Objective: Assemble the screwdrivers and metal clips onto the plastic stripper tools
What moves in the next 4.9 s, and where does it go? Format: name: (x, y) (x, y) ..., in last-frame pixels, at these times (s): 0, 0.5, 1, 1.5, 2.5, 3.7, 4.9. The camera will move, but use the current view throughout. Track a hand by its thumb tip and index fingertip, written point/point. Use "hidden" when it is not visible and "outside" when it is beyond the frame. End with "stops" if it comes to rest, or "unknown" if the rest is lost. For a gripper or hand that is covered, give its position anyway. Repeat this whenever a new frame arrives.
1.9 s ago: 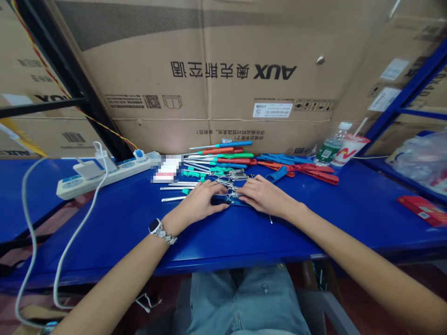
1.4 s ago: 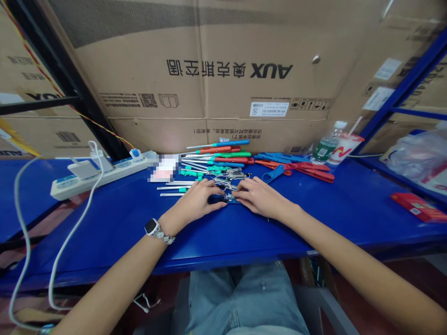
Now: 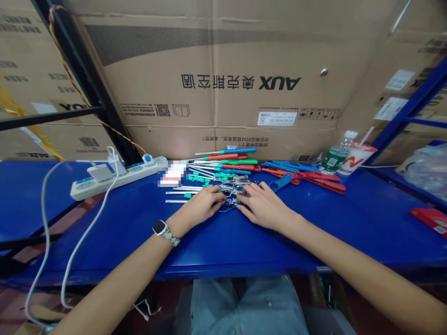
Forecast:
left hand: (223, 201)/(227, 202) (222, 203)/(221, 206) (217, 204)/(213, 208) (220, 205)/(218, 207) (216, 203)/(216, 207) (219, 201)/(221, 202) (206, 203)/(212, 204)
right hand: (237, 205)/(240, 202) (229, 202)/(230, 205) (229, 201)/(230, 205) (229, 201)/(232, 204) (230, 199)/(231, 203) (231, 204)/(232, 208) (231, 212)/(227, 202)

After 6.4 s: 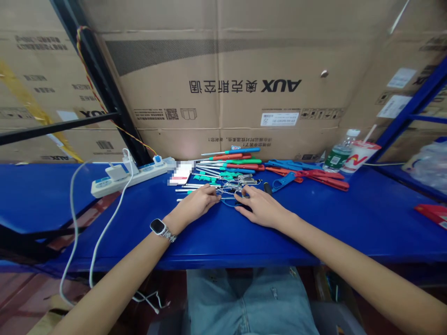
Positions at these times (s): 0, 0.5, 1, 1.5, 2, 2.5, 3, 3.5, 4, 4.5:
left hand: (221, 199)/(220, 203) (220, 200)/(224, 195) (235, 197)/(238, 199) (234, 197)/(233, 202) (236, 202)/(236, 200) (225, 185)/(226, 187) (233, 182)/(233, 185) (231, 183)/(231, 185) (226, 181)/(227, 183) (217, 180)/(221, 181)
right hand: (236, 208)/(233, 197) (239, 201)/(234, 194) (240, 196)/(240, 198) (240, 195)/(239, 198) (240, 195)/(239, 197) (245, 186)/(244, 189) (247, 186)/(246, 191) (249, 185)/(248, 188) (248, 186)/(247, 189) (245, 185)/(243, 188)

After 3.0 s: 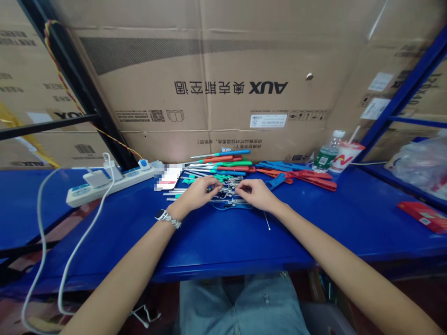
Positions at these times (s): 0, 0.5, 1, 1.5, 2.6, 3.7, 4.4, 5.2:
small green plastic trigger: hidden hidden hidden hidden (215, 177) (221, 203) stops
left hand: (222, 187)/(222, 190) (220, 187)/(221, 190) (216, 185)/(217, 188) (206, 184)/(210, 185) (216, 182)/(221, 172) (215, 201)/(219, 203) stops
right hand: (236, 190)/(236, 195) (239, 189)/(238, 192) (238, 190)/(237, 193) (235, 188)/(233, 192) (221, 178)/(220, 180) (230, 202)/(233, 196) (230, 202)/(234, 199) (221, 205)/(225, 202)

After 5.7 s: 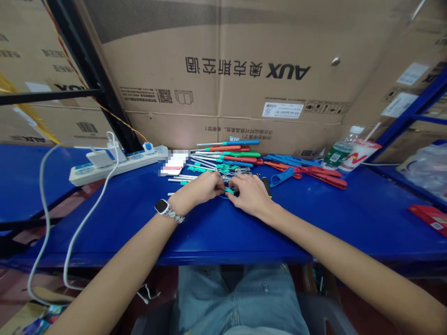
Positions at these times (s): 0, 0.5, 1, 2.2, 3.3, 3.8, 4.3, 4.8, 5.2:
blue plastic tool body with metal shaft: (229, 195) (229, 194) (229, 194) (229, 190) (229, 191) (230, 191) (235, 191) (238, 193) (240, 195)
left hand: (221, 191)/(222, 194) (220, 190)/(223, 194) (221, 188)/(223, 193) (221, 186)/(222, 192) (227, 190)/(226, 190) (225, 190)/(226, 188) (227, 191)/(230, 190) (232, 200)/(225, 193) (235, 201)/(234, 195)
right hand: (228, 192)/(230, 191) (231, 191)/(227, 190) (230, 191)/(228, 191) (234, 187)/(233, 189) (233, 188)/(232, 191) (231, 190)/(231, 191) (237, 191)/(231, 181) (242, 195)/(236, 186) (246, 202)/(239, 192)

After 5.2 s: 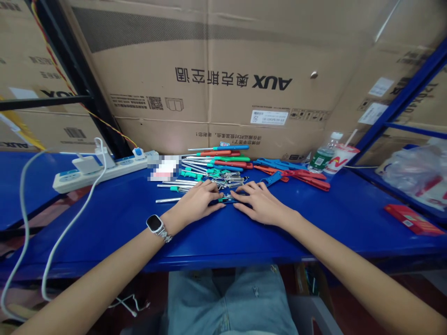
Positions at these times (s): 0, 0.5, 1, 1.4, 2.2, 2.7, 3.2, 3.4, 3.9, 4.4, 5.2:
blue plastic tool body with metal shaft: (228, 199) (230, 198) (229, 199) (232, 198) (232, 198) (232, 198) (217, 200) (215, 202) (216, 202) (220, 201) (221, 200)
blue plastic handle cover: (272, 179) (272, 179) (272, 179) (269, 175) (261, 169) (222, 183) (219, 195) (218, 196) (218, 197) (223, 196) (224, 196)
left hand: (224, 205)/(223, 199) (229, 202)/(228, 196) (229, 203)/(228, 195) (242, 186)/(240, 186) (256, 169)/(257, 168) (219, 184)/(220, 178) (197, 191)/(209, 182) (193, 189)/(206, 187) (213, 206)/(215, 194) (222, 205)/(217, 195) (225, 204)/(222, 195)
right hand: (234, 205)/(228, 196) (234, 207)/(228, 196) (233, 207)/(228, 195) (266, 187)/(248, 182) (263, 174)/(256, 167) (229, 191)/(223, 180) (227, 201)/(224, 192) stops

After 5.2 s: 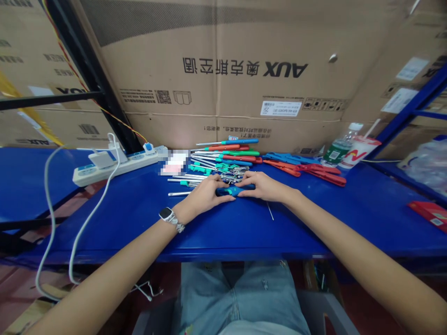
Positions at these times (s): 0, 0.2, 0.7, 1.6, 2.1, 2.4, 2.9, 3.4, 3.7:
blue plastic tool body with metal shaft: (231, 195) (232, 194) (234, 193) (237, 193) (220, 193) (227, 194) hidden hidden hidden
blue plastic handle cover: (234, 190) (234, 190) (236, 189) (239, 189) (220, 190) (228, 191) hidden hidden hidden
metal shaft with green collar: hidden hidden hidden hidden hidden hidden (213, 144) (244, 132) (257, 157)
left hand: (236, 198)/(231, 189) (236, 199)/(232, 188) (233, 196)/(231, 188) (230, 196)/(229, 186) (227, 198)/(225, 185) (225, 184)/(216, 175) (239, 157)/(237, 174) (240, 156)/(232, 164) (236, 173)/(233, 176)
right hand: (237, 195)/(232, 187) (239, 196)/(235, 193) (243, 196)/(239, 188) (248, 195)/(247, 189) (224, 189)/(226, 186) (226, 184)/(233, 186) (233, 170)/(227, 179) unknown

